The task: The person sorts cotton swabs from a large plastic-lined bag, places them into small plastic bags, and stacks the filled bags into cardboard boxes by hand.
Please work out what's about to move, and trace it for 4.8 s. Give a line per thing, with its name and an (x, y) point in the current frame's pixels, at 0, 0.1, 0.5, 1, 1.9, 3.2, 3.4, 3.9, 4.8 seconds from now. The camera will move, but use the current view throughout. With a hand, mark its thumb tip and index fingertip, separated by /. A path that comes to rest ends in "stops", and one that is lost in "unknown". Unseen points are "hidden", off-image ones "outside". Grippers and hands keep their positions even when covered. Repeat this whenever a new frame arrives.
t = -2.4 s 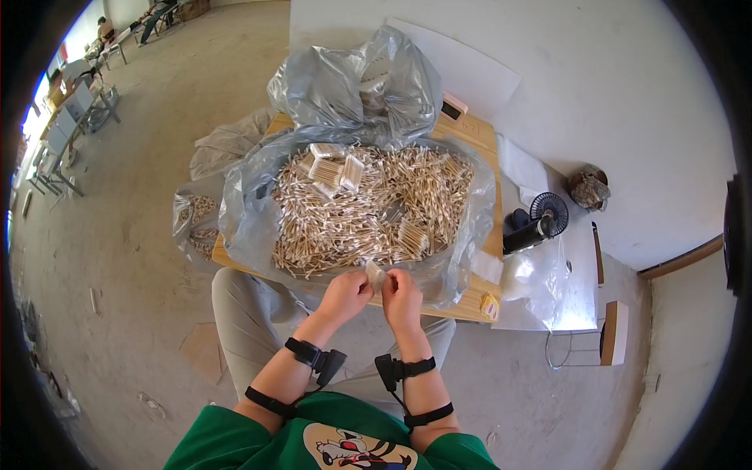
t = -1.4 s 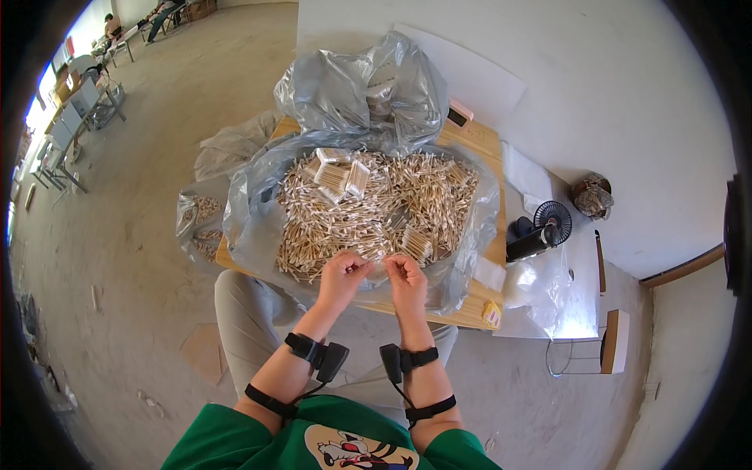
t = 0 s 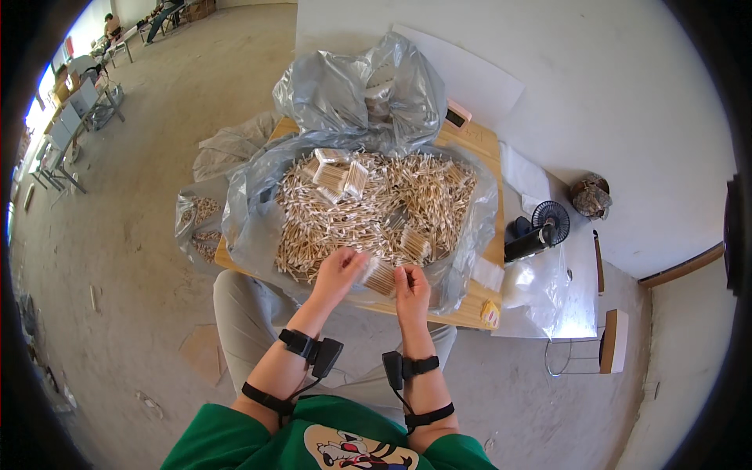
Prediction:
small clear plastic bag: (376, 274) (374, 278) (375, 286) (372, 280) (366, 273) (340, 231) (325, 219) (366, 260) (481, 270)
bundle of cotton swabs: (380, 276) (376, 280) (376, 288) (373, 281) (378, 273) (389, 252) (381, 252) hidden hidden
left hand: (352, 248)/(353, 261) (366, 262)/(354, 269) (368, 269)/(359, 274) (362, 265)/(357, 270) (353, 260)/(346, 270) (341, 217)/(332, 225) (319, 200)/(313, 208) (349, 241)/(344, 256) (302, 235)/(296, 233)
right hand: (402, 267)/(400, 271) (396, 269)/(396, 274) (392, 273)/(387, 282) (393, 266)/(389, 276) (398, 259)/(395, 270) (380, 275)/(383, 267) (378, 274)/(381, 266) (389, 254)/(387, 252) (497, 273)/(500, 275)

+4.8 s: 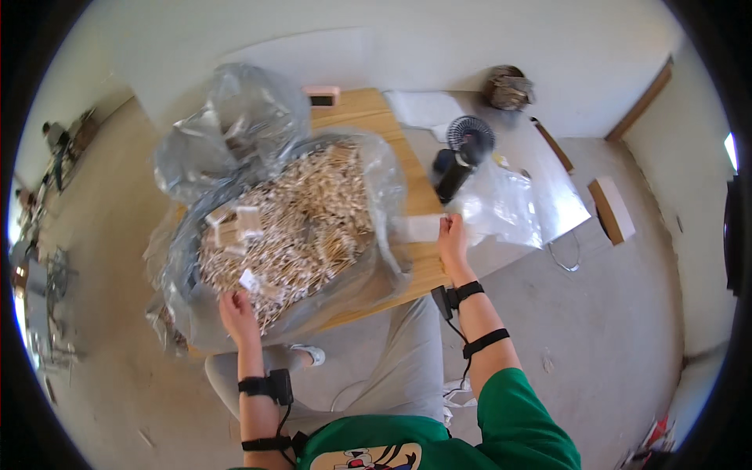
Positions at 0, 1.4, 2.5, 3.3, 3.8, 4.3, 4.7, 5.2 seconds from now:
small clear plastic bag: (249, 222) (249, 222) (251, 220) (323, 297) (313, 309) stops
bundle of cotton swabs: (249, 222) (249, 222) (252, 220) (324, 296) (318, 310) (315, 302) stops
small yellow label: hidden (380, 319) (455, 263) stops
left hand: (240, 294)/(236, 295) (354, 321)/(356, 316) (251, 236)/(231, 217) (325, 302)/(322, 281) (320, 301)/(328, 312) (328, 312)/(325, 318) (323, 316)/(318, 319) (327, 320)/(319, 320)
right hand: (444, 220)/(450, 220) (392, 310)/(391, 308) (444, 283)/(446, 277) (342, 286)/(341, 285) (330, 309)/(326, 305) (334, 315)/(327, 305) (337, 306)/(333, 299) (337, 303)/(334, 294)

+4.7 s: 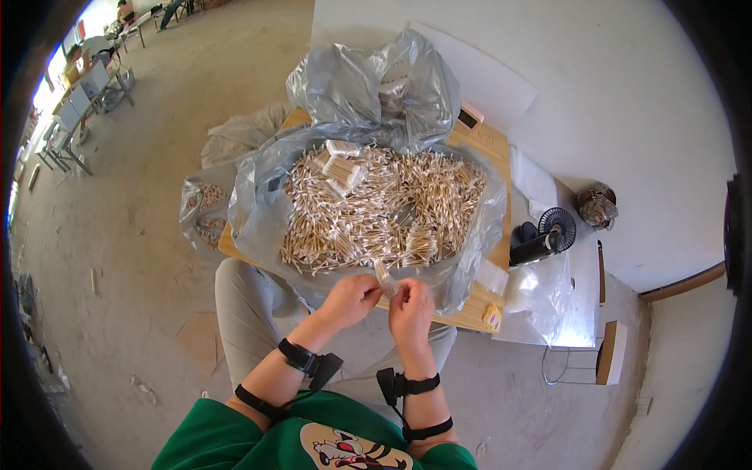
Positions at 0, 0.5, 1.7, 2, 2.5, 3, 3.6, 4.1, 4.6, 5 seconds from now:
small clear plastic bag: (385, 280) (382, 276) (383, 276) (385, 277) (380, 287) (367, 275) (351, 268) (353, 270) (351, 273) (365, 277)
bundle of cotton swabs: (385, 280) (382, 276) (386, 281) (390, 283) (384, 291) (399, 284) (413, 248) (405, 248) hidden hidden
small yellow label: hidden hidden hidden hidden hidden hidden hidden (417, 243) (443, 259) (491, 314)
left hand: (382, 292)/(375, 292) (384, 298)/(377, 294) (369, 269)/(361, 271) (368, 266)/(362, 274) (369, 272)/(357, 280) (347, 258)/(339, 268) (334, 251)/(326, 265) (334, 253)/(329, 266) (326, 252)/(323, 268) (339, 253)/(338, 265)
right hand: (398, 291)/(402, 283) (399, 288)/(401, 280) (410, 271)/(406, 269) (414, 275)/(401, 279) (408, 278)/(401, 287) (416, 270)/(410, 278) (430, 245)/(428, 237) (428, 250)/(427, 240) (452, 261)/(453, 259) (495, 320)/(501, 318)

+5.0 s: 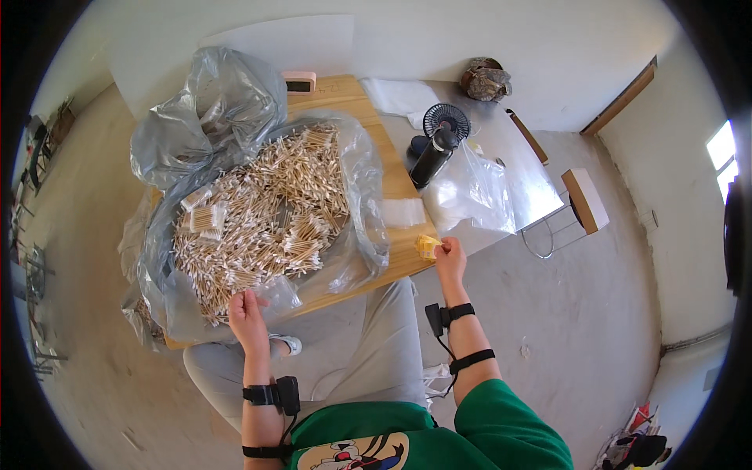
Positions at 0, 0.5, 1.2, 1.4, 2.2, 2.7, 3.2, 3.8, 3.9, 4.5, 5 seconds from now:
small clear plastic bag: (278, 297) (332, 300) (386, 212) (405, 214) stops
small clear plastic bag: (206, 219) (206, 219) (206, 219) (206, 219) (246, 261) (285, 301) (286, 308) (293, 303) (293, 298) (292, 303) (289, 296)
bundle of cotton swabs: (206, 219) (206, 219) (206, 219) (206, 219) (246, 261) (286, 302) (287, 309) (293, 303) stops
left hand: (248, 290)/(255, 301) (313, 293)/(313, 298) (213, 274)/(215, 277) (219, 247)/(209, 240) (237, 257)/(238, 257) (274, 298)/(268, 301) (278, 299)/(290, 307) (300, 310)/(298, 310) (300, 308)/(297, 308) (299, 321)/(295, 320) (284, 306)/(274, 300)
right hand: (439, 247)/(443, 241) (342, 306)/(343, 288) (400, 211)/(409, 203) (412, 214)/(421, 203) (332, 279)/(331, 268) (300, 298)/(298, 292) (298, 309)/(291, 304) (306, 312)/(298, 301) (307, 307)/(299, 296) (312, 301)/(304, 293) (310, 285)/(306, 275)

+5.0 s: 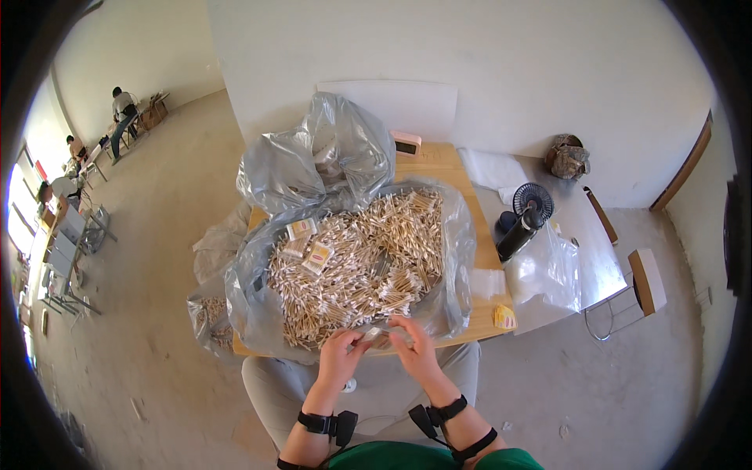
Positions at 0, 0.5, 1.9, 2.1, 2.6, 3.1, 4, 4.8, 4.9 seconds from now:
small clear plastic bag: (376, 336) (372, 329) (350, 320) (347, 314) (359, 322) (366, 333) (508, 286) (486, 284) (486, 284)
bundle of cotton swabs: (378, 338) (376, 332) (391, 306) (394, 272) (394, 272) hidden hidden hidden hidden
small yellow label: hidden (373, 331) (356, 319) (351, 312) (390, 322) (501, 314) stops
left hand: (367, 344)/(359, 337) (355, 330)/(352, 333) (325, 312)/(326, 325) (317, 309)/(320, 319) (337, 311)/(334, 316) (340, 318)/(336, 327) (349, 325)/(347, 333) (312, 261)/(308, 256) (304, 262)/(301, 258)
right hand: (397, 331)/(396, 321) (394, 322)/(394, 317) (403, 290)/(406, 299) (406, 264)/(419, 257) (394, 321)/(388, 320) (507, 316)/(507, 309) (505, 293)/(514, 289) (464, 349)/(466, 342) (458, 344)/(458, 338)

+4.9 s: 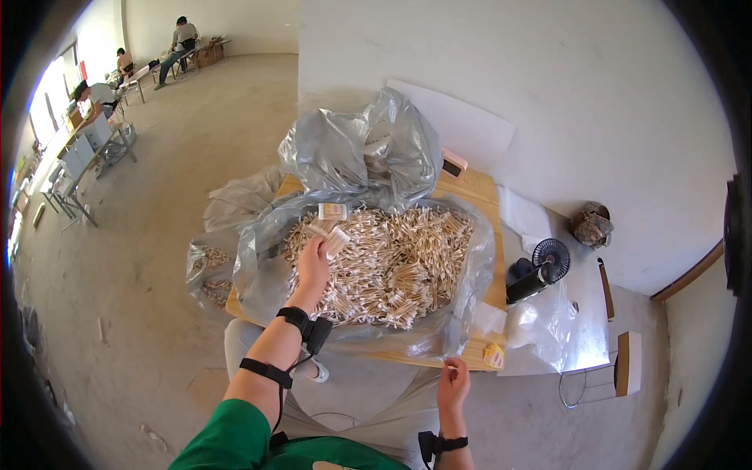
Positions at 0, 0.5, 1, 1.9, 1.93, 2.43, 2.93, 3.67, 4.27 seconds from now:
small clear plastic bag: (335, 242) (398, 329) (383, 344) (378, 336) (376, 338) (380, 328) (370, 337) (373, 346) (372, 347)
bundle of cotton swabs with yellow label: (335, 242) (398, 329) (383, 344) (378, 336) (376, 338) (380, 328) (371, 341) (373, 347) (372, 348)
left hand: (326, 245)/(324, 240) (380, 326)/(379, 322) (382, 345)/(382, 350) (382, 359)/(375, 356) (383, 360)/(375, 358) (373, 337)/(365, 332) (370, 331)/(366, 328) (367, 327)/(355, 334) (369, 328)/(358, 337)
right hand: (445, 368)/(448, 363) (401, 330)/(407, 319) (390, 352)/(400, 338) (397, 349)/(398, 340) (399, 349)/(399, 340) (411, 339)/(412, 331) (387, 323)/(385, 323) (388, 340)/(386, 336) (390, 331)/(382, 341)

